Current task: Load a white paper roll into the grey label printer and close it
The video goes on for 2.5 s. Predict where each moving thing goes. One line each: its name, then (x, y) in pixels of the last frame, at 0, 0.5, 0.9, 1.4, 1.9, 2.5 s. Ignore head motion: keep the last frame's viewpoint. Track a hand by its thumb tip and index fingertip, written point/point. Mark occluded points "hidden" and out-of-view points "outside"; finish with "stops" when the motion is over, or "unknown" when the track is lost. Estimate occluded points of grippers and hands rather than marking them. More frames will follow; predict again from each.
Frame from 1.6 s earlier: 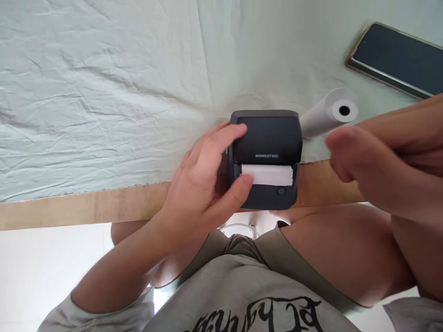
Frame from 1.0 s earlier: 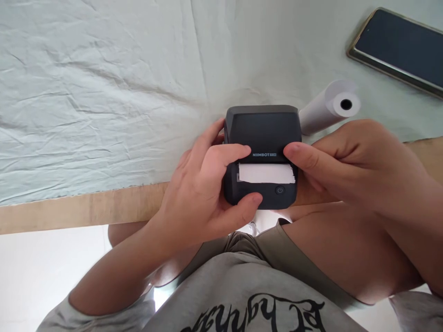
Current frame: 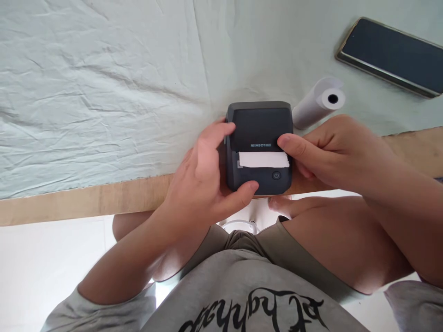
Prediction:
left hand: (249, 183)/(238, 128) (255, 199)/(236, 125) (258, 196)/(240, 127) (256, 201)/(235, 145) (253, 197)/(234, 128) (263, 197)/(232, 121)
right hand: (268, 134)/(321, 172) (269, 135)/(300, 159) (281, 140)/(295, 161) (274, 139)/(295, 157) (284, 138)/(299, 158) (287, 141)/(303, 159)

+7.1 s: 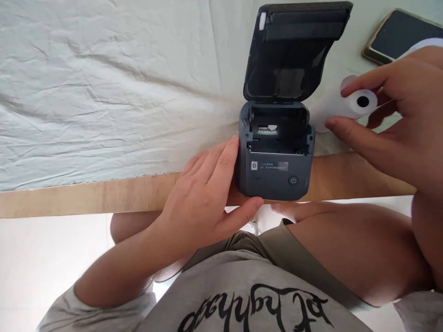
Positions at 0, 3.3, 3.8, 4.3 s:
thick white paper roll with narrow core: (346, 105) (272, 133) (278, 140) (278, 140)
left hand: (255, 192)/(240, 139) (256, 196)/(246, 139) (253, 194)/(272, 166) (251, 194)/(272, 170)
right hand: (324, 118)/(329, 96) (290, 130)/(289, 140) unknown

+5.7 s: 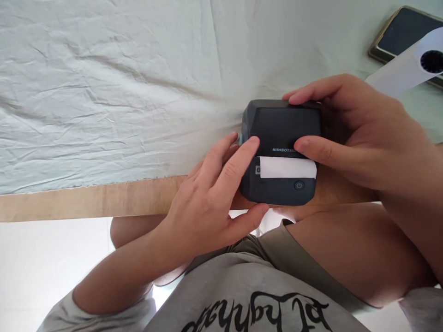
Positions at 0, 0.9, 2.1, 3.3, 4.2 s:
left hand: (264, 201)/(266, 142) (267, 199)/(253, 131) (230, 164)/(226, 191) (266, 223)/(252, 134) (267, 207)/(248, 136)
right hand: (288, 145)/(280, 109) (315, 123)/(294, 101) (326, 126)/(294, 101) (317, 139)/(293, 101) (301, 208)/(301, 72)

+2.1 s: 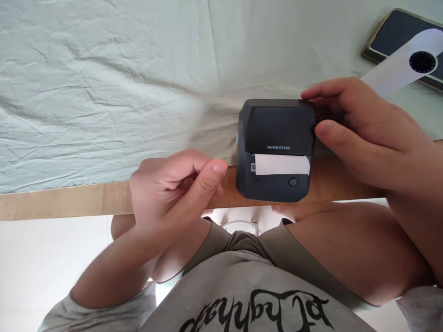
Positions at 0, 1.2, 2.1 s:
left hand: (226, 161)/(223, 187) (262, 219)/(247, 132) (263, 204)/(244, 134)
right hand: (318, 124)/(290, 101) (310, 136)/(288, 100) (295, 204)/(295, 73)

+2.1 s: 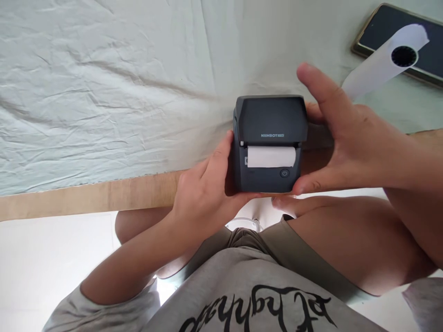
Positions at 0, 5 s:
thin white paper roll with wide core: (385, 64) (283, 113)
right hand: (287, 195)/(283, 71) (279, 106)/(280, 113)

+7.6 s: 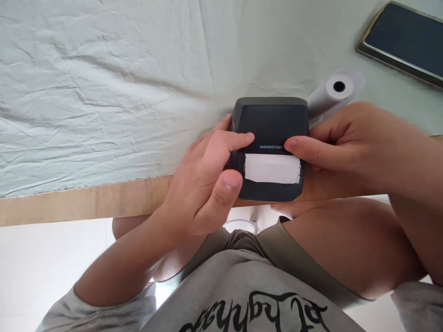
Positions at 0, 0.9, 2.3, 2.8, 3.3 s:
right hand: (270, 147)/(319, 165) (317, 118)/(314, 167) (305, 143)/(299, 148) (299, 146)/(326, 136) unknown

